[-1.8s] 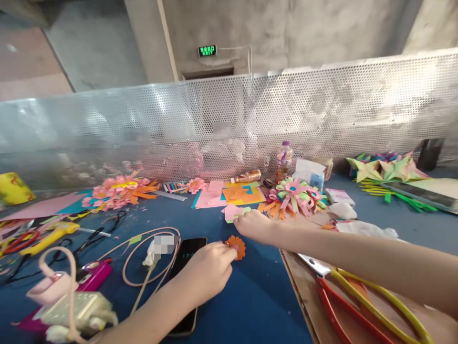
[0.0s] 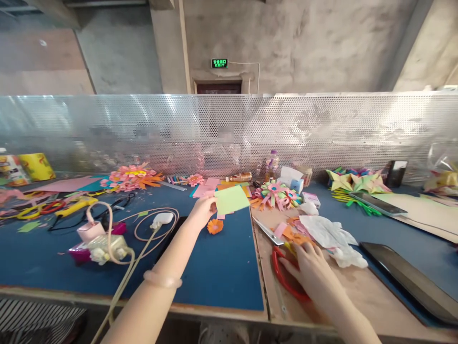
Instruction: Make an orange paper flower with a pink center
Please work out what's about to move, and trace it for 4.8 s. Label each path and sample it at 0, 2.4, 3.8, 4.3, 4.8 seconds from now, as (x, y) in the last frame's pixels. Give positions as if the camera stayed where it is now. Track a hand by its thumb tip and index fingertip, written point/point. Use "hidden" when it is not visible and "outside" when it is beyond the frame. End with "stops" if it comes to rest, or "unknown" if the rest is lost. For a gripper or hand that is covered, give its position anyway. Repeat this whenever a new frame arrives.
light green paper sheet: (231, 200) hidden (240, 176) stops
scissors with red and yellow handles: (282, 248) (276, 202) hidden (264, 203) (263, 203)
right hand: (285, 259)/(292, 250) (267, 202)/(264, 203) unknown

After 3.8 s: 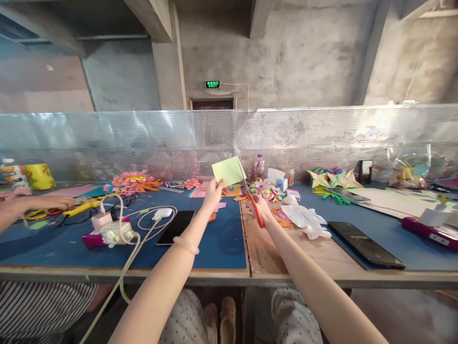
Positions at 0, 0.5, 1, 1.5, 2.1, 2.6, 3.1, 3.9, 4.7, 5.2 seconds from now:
light green paper sheet: (228, 172) (229, 172) (229, 172) (229, 172) (229, 173) (227, 172) (231, 173) (233, 178) (215, 171) (219, 172)
left hand: (225, 178)/(226, 176) (226, 178)/(227, 176) (227, 178)/(227, 175) (226, 178)/(227, 176) (227, 179)/(228, 178) (225, 178)/(226, 177) (228, 180)/(229, 179) (231, 184)/(232, 183) (218, 177)/(217, 173) (221, 177)/(221, 173)

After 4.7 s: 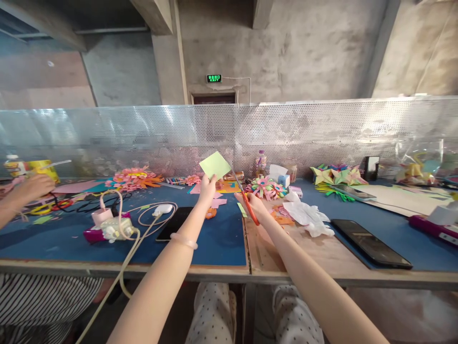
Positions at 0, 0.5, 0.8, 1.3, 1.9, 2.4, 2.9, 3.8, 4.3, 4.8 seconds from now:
light green paper sheet: (215, 166) (219, 167) (220, 168) (219, 168) (219, 168) (220, 169) (221, 169) (224, 169) stops
left hand: (218, 172)/(217, 169) (221, 173)/(221, 169) (221, 173)/(220, 169) (220, 173)/(219, 169) (221, 173)/(220, 169) (222, 174)/(222, 171) (223, 175)/(222, 172) (225, 175)/(225, 173) (228, 177)/(227, 174) (229, 177)/(228, 175)

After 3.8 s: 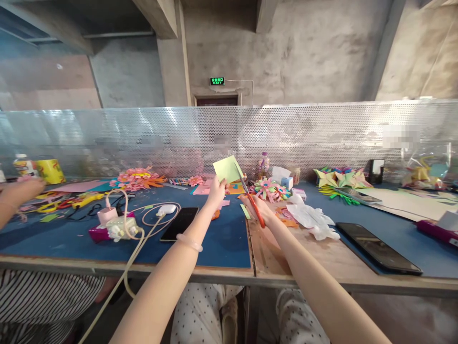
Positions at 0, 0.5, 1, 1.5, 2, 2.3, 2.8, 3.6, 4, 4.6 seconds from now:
light green paper sheet: (228, 170) (230, 172) (230, 172) (235, 174) (236, 175) (235, 175) (237, 177) (217, 169) (220, 168) (222, 170)
left hand: (229, 176)/(228, 174) (231, 178)/(231, 176) (232, 178)/(232, 176) (234, 179)/(234, 177) (237, 181)/(236, 178) (236, 180)/(236, 178) (237, 182)/(237, 181) (221, 175)/(220, 171) (223, 174)/(222, 171) (226, 175)/(226, 172)

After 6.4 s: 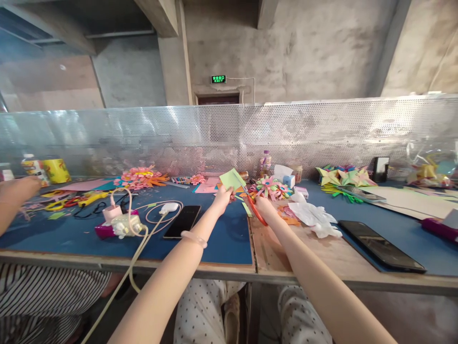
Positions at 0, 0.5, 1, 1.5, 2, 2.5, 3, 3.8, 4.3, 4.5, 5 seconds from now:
light green paper sheet: (233, 180) (237, 184) (234, 193) (217, 189) (219, 190) (221, 191) stops
scissors with red and yellow handles: (250, 199) (251, 200) (260, 194) (254, 204) (255, 204) (255, 205) (253, 206) stops
right hand: (248, 203)/(252, 204) (250, 201)/(254, 202) (249, 200)/(251, 203) (252, 211)/(258, 218) (253, 213)/(258, 218) (254, 214)/(258, 218) (249, 213)/(257, 219) (250, 213)/(255, 215) unknown

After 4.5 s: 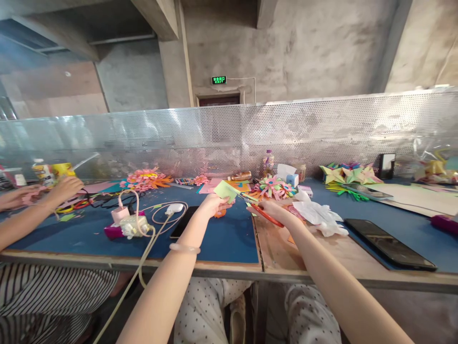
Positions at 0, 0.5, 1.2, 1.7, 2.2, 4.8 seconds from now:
light green paper sheet: (226, 191) (227, 192) (231, 195) (227, 194) (215, 189) (224, 191)

